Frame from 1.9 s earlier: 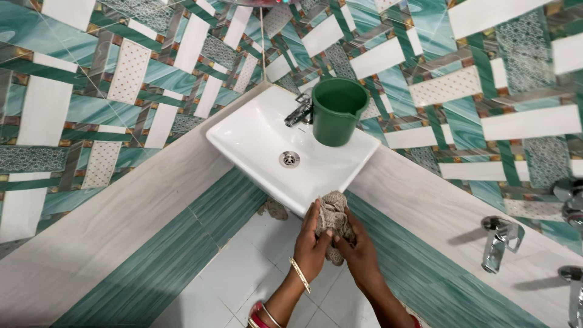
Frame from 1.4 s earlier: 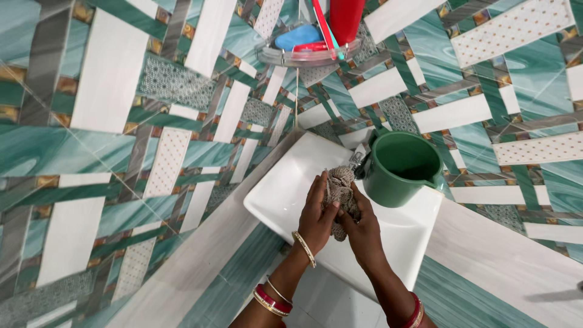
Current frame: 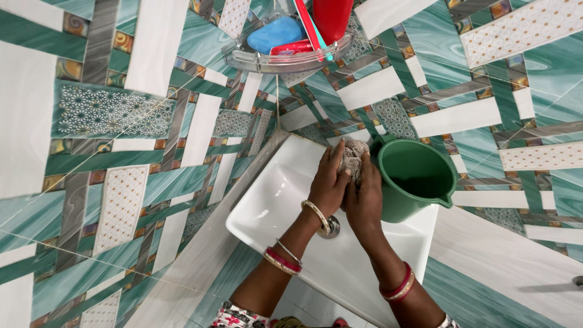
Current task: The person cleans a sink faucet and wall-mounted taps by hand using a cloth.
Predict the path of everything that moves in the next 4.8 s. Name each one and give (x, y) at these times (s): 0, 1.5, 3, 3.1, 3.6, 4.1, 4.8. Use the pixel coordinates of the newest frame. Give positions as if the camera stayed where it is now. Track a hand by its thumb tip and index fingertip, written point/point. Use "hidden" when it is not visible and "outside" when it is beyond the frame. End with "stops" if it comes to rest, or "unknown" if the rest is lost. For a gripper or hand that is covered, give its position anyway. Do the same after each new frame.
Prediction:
grey-brown cloth: (352, 159) (353, 158) (350, 195) (354, 191) (359, 193) (368, 194) (347, 217)
left hand: (347, 171)/(340, 141) (345, 167)/(343, 146) (342, 201)/(340, 181) (347, 193)/(344, 174) (352, 192)/(352, 173) (361, 188)/(361, 171) (339, 215)/(337, 194)
right hand: (352, 180)/(367, 155) (351, 177)/(360, 154) (353, 213)/(362, 193) (354, 204)/(363, 186) (362, 205)/(370, 188) (373, 199)/(382, 183) (353, 228)/(359, 208)

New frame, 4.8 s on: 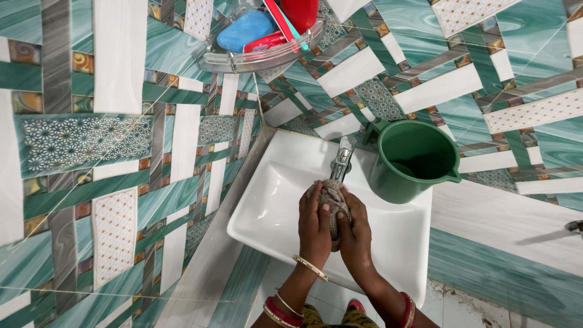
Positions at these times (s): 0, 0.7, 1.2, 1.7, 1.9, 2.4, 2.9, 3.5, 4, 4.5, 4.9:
grey-brown cloth: (333, 204) (337, 178) (341, 178) (337, 175) (338, 171) (328, 207) (334, 175) (341, 172) (341, 169) (324, 203) (320, 192)
left hand: (324, 204)/(319, 182) (328, 174)/(326, 158) (333, 173)/(331, 157) (330, 170)/(326, 154) (331, 159)/(328, 146) (322, 202)/(316, 184) (326, 166)/(321, 150) (333, 159)/(329, 145) (334, 155)/(331, 141) (315, 195)/(314, 181) (307, 185)/(308, 170)
right hand: (342, 214)/(344, 192) (341, 188)/(348, 169) (345, 187)/(350, 167) (341, 178)/(348, 160) (342, 169)/(349, 152) (333, 213)/(339, 191) (337, 180)/(346, 160) (343, 171)/(350, 151) (343, 169)/(351, 150) (326, 211)/(334, 189) (322, 202)/(334, 172)

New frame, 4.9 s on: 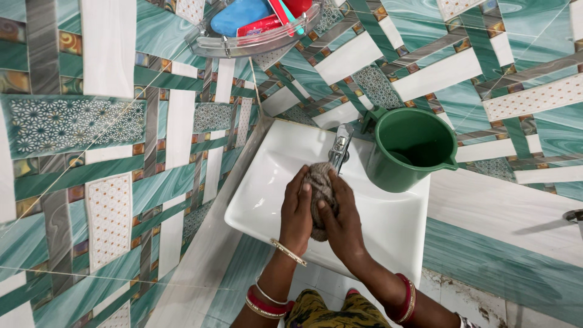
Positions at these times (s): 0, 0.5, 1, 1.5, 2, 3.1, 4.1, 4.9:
grey-brown cloth: (320, 191) (342, 123) (333, 127) (335, 129) (329, 130) (333, 139) (328, 147) (316, 171)
left hand: (306, 184)/(306, 170) (337, 116)/(333, 107) (327, 124)/(325, 115) (325, 129)/(328, 120) (333, 136)/(322, 120) (346, 157)/(319, 129) (328, 159)/(315, 132) (314, 181)/(304, 159)
right hand: (322, 201)/(333, 171) (341, 136)/(351, 116) (334, 139)/(340, 119) (336, 139)/(342, 119) (330, 142)/(336, 123) (335, 150)/(338, 129) (330, 159)/(339, 139) (318, 187)/(326, 164)

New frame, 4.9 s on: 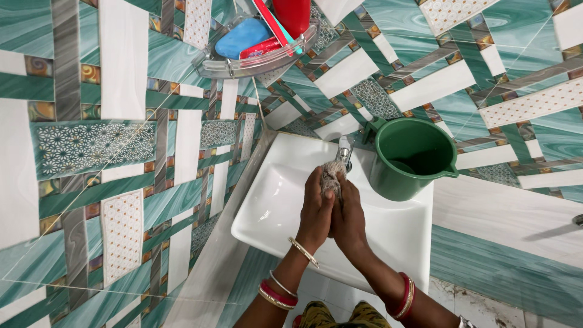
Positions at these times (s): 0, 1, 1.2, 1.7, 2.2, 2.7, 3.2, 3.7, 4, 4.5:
grey-brown cloth: (332, 180) (347, 168) (343, 179) (345, 168) (333, 216) (344, 159) (344, 164) (335, 199) (319, 222) (396, 251)
left hand: (331, 191)/(319, 168) (341, 150)/(336, 144) (342, 180)/(334, 164) (345, 156)/(337, 145) (323, 209)/(320, 193) (338, 142)/(334, 138) (340, 146)/(333, 140) (327, 189)/(322, 176) (303, 212)/(303, 198) (383, 247)/(379, 222)
right hand: (333, 196)/(341, 174) (349, 168)/(357, 153) (345, 190)/(354, 172) (349, 166)/(358, 150) (336, 221)/(345, 203) (345, 158)/(352, 143) (348, 162)/(355, 147) (338, 202)/(347, 186) (321, 222)/(329, 205) (392, 258)/(411, 233)

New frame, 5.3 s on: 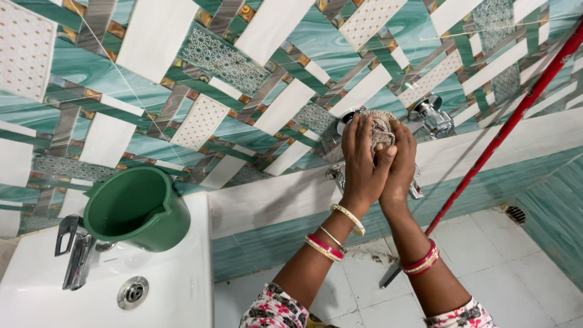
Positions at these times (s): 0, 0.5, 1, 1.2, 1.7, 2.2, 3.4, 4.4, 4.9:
grey-brown cloth: (380, 133) (355, 127) (366, 129) (344, 135) (347, 136) (360, 129) (356, 133) (353, 132) (358, 159)
left hand: (393, 150)/(367, 116) (358, 137)/(340, 122) (385, 134)/(348, 115) (335, 159)/(330, 139) (340, 150)/(325, 133) (394, 139)/(347, 111) (387, 148)/(343, 117) (362, 151)/(329, 122) (381, 199)/(342, 157)
right hand: (385, 144)/(397, 123) (365, 135)/(363, 115) (374, 129)/(367, 120) (350, 144)/(352, 118) (348, 146)/(353, 119) (366, 139)/(352, 135) (349, 156)/(349, 137) (347, 147)/(355, 119) (357, 179)/(367, 154)

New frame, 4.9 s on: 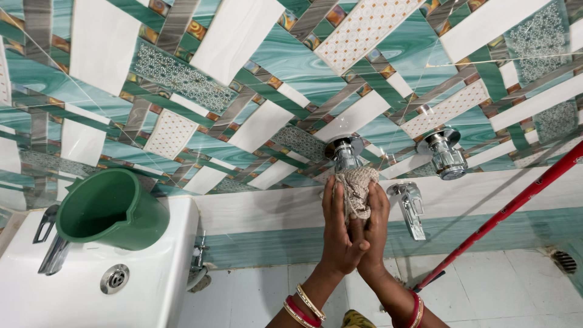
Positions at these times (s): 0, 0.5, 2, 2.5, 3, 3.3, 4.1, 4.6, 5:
grey-brown cloth: (357, 190) (356, 201) (367, 177) (367, 208) (370, 242) (355, 211) (344, 196) (355, 212) (349, 205)
left hand: (366, 245)/(338, 185) (360, 242)/(332, 192) (387, 221)/(353, 175) (374, 236)/(346, 199) (374, 268)/(351, 229) (359, 230)/(339, 205) (349, 207)/(331, 192) (359, 235)/(340, 206) (353, 223)/(334, 200)
right hand: (354, 210)/(371, 183) (357, 220)/(370, 192) (370, 201)/(368, 180) (373, 223)/(371, 201) (374, 253)/(375, 233) (358, 224)/(366, 205) (348, 205)/(354, 191) (361, 222)/(365, 206) (357, 217)/(361, 200)

